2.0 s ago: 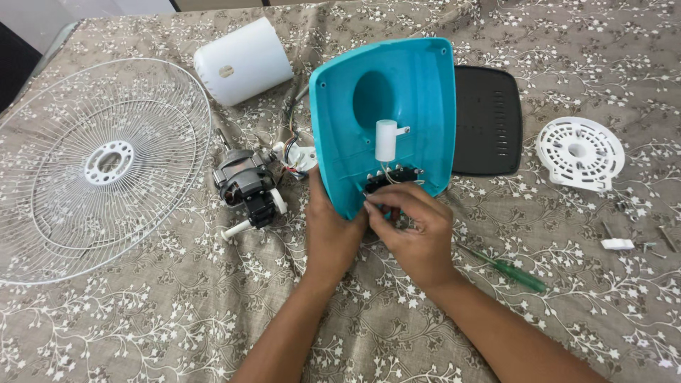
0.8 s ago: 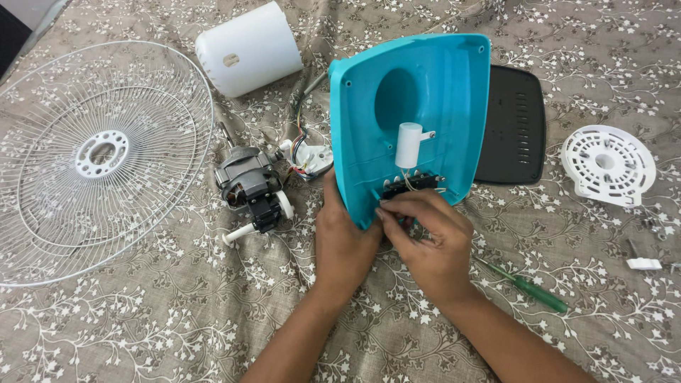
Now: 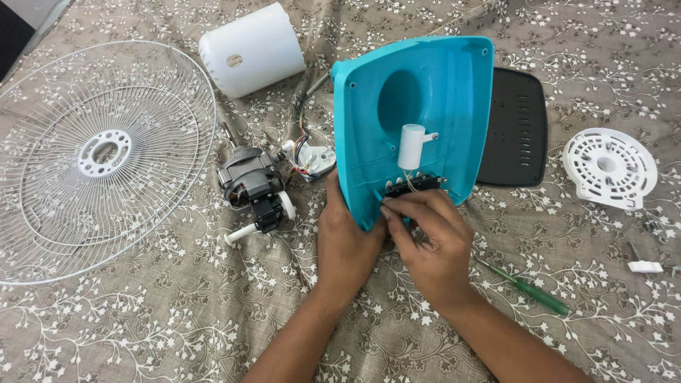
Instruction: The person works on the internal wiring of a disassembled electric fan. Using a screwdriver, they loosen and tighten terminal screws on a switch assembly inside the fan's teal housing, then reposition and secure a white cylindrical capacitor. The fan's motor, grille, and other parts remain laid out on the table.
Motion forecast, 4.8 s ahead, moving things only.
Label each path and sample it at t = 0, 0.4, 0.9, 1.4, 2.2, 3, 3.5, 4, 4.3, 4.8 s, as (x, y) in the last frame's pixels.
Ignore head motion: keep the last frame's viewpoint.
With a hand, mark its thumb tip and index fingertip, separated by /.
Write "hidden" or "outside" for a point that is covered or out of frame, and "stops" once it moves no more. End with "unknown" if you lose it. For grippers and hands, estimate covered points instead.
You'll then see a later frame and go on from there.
green-handled screwdriver: (521, 284) (521, 284) (521, 284) (521, 284) (510, 275) (429, 241) (425, 241) stops
right hand: (388, 213)/(390, 202) (387, 212)/(393, 203) (386, 212)/(395, 203) (384, 213)/(395, 202) (506, 285)/(509, 265) (423, 246)/(421, 230) (413, 248)/(418, 230) stops

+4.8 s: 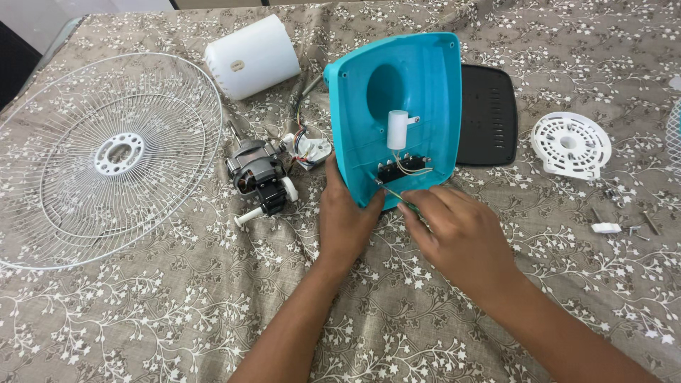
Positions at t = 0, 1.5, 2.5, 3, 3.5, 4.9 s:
right hand: (404, 214)/(410, 199) (403, 205)/(410, 197) (402, 211)/(407, 198) (400, 211)/(407, 195) (400, 210)/(409, 199) (390, 208)/(408, 208)

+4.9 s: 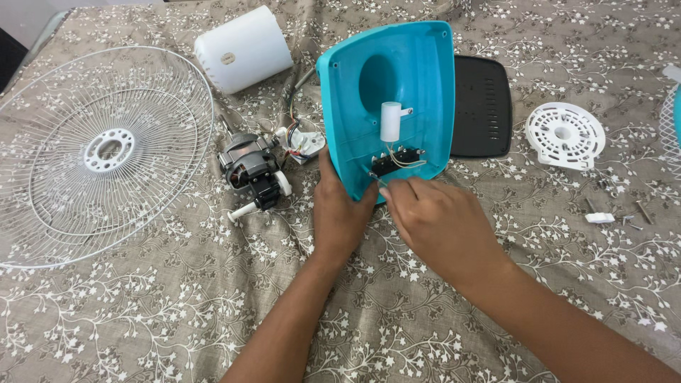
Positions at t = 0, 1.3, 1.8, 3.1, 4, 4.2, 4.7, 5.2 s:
left hand: (374, 183)/(335, 141) (376, 182)/(336, 142) (374, 183)/(332, 141) (373, 179)/(333, 139) (371, 180)/(330, 138) (373, 181)/(333, 139) (372, 180)/(337, 136) (361, 174)/(340, 139)
right hand: (384, 199)/(402, 200) (385, 196)/(403, 197) (387, 195)/(404, 196) (400, 197)/(396, 191) (387, 200)/(402, 201) (387, 195)/(403, 196) (400, 196)/(395, 178) (403, 199)/(398, 181)

